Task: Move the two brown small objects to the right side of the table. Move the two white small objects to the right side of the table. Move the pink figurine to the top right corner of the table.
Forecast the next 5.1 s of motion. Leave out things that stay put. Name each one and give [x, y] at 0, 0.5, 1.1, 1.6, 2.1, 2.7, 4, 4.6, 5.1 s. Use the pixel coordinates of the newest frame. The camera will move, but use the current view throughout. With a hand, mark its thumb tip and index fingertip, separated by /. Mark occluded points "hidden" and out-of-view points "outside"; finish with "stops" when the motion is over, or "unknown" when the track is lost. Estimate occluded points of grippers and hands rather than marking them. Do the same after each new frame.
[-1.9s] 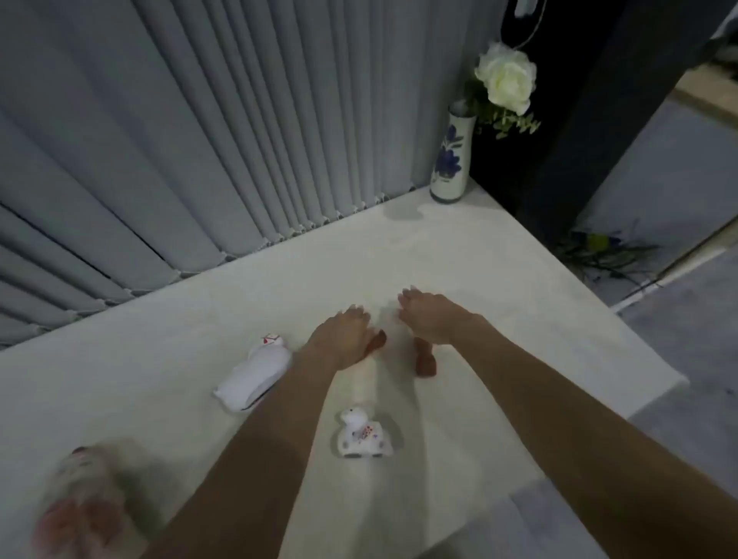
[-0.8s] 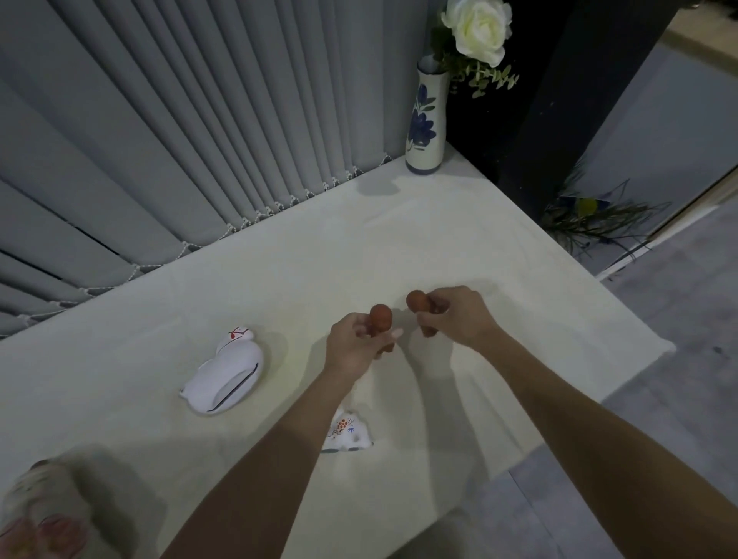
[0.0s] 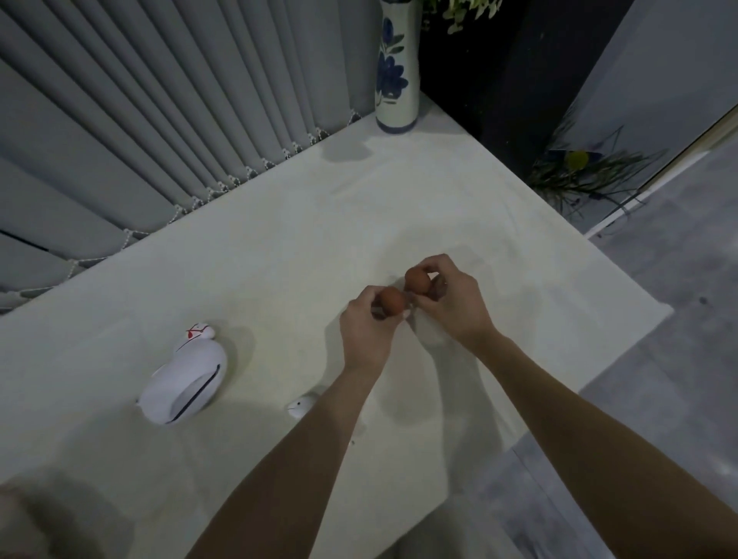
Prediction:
white animal figurine with red and purple cords: [184, 378] [184, 378] [184, 378] [190, 390] [261, 392] [293, 372] [280, 374] stops
small white spotted animal figurine: [303, 408] [303, 408] [303, 408] [298, 455] [330, 356] [341, 338] [350, 327] stops
pink floral doll figurine: [21, 528] [21, 528] [21, 528] [21, 528] [21, 528] [21, 528] outside [81, 411] [119, 444]
left hand: [407, 314]/[394, 306] [378, 339]/[358, 290] [173, 350]/[141, 340] [207, 403]/[158, 402] [264, 434]/[249, 368] [290, 408]/[277, 342] outside [114, 471]/[61, 422] [150, 503]/[86, 436]
right hand: [415, 297]/[417, 273] [431, 297]/[433, 237] [292, 418]/[287, 375] [299, 490]/[305, 449] [340, 359]/[328, 350] [352, 337]/[339, 327] outside [78, 473]/[72, 388] [135, 507]/[125, 406]

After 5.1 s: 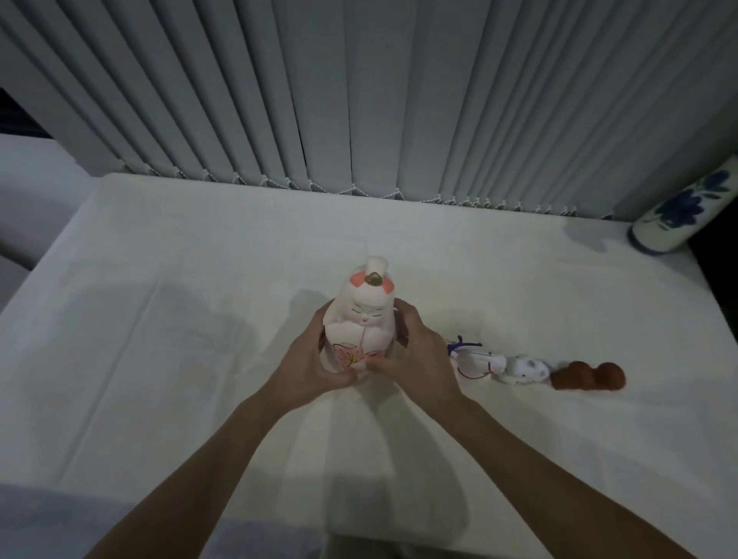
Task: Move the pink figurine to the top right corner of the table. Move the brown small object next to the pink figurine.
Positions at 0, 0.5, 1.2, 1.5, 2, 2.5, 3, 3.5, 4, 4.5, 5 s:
small brown figurine: [573, 377] [573, 377] [573, 377] [573, 377] [573, 377] [573, 377] [573, 377] [586, 341] [670, 253] [672, 262] [664, 263]
small brown figurine: [608, 377] [608, 377] [608, 377] [608, 377] [608, 377] [608, 377] [608, 377] [621, 360] [714, 265] [697, 271] [693, 271]
pink floral doll figurine: [362, 323] [363, 320] [569, 185] [634, 174] [653, 177] stops
left hand: [367, 373]/[352, 303] [372, 381]/[352, 317] [531, 245]/[529, 189] [613, 226]/[605, 181] [628, 218]/[621, 169] [632, 255]/[611, 211] [575, 371]/[581, 370] [587, 356]/[594, 345] [669, 262]/[682, 241] [650, 259]/[683, 247] [656, 261]/[667, 255]
right hand: [359, 368]/[383, 303] [363, 367]/[378, 304] [547, 229]/[578, 185] [614, 213]/[639, 180] [638, 210]/[660, 186] [654, 246]/[674, 224] [611, 389]/[609, 342] [611, 365]/[613, 357] [691, 276]/[704, 267] [680, 281]/[681, 271] [678, 280]/[680, 272]

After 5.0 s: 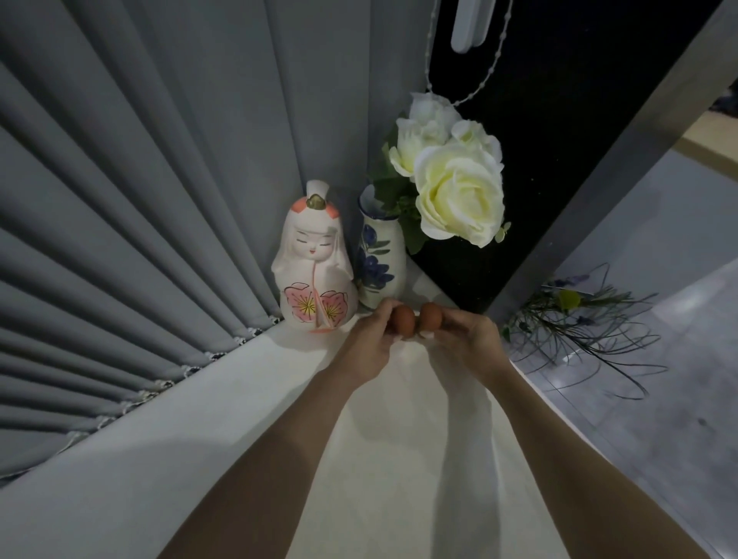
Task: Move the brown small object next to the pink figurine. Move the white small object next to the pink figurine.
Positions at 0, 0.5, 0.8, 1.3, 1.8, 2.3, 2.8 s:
white animal figurine with red and purple cords: outside outside outside outside outside [287, 370] [288, 364]
small white spotted animal figurine: outside outside outside outside outside [347, 358] [347, 359]
left hand: [392, 329]/[400, 309] [350, 407]/[343, 355] outside outside outside [269, 413]/[286, 353] [259, 396]/[288, 348]
right hand: [424, 336]/[421, 326] [443, 371]/[451, 332] outside/[356, 517] outside outside [345, 383]/[338, 362] [345, 378]/[338, 348]

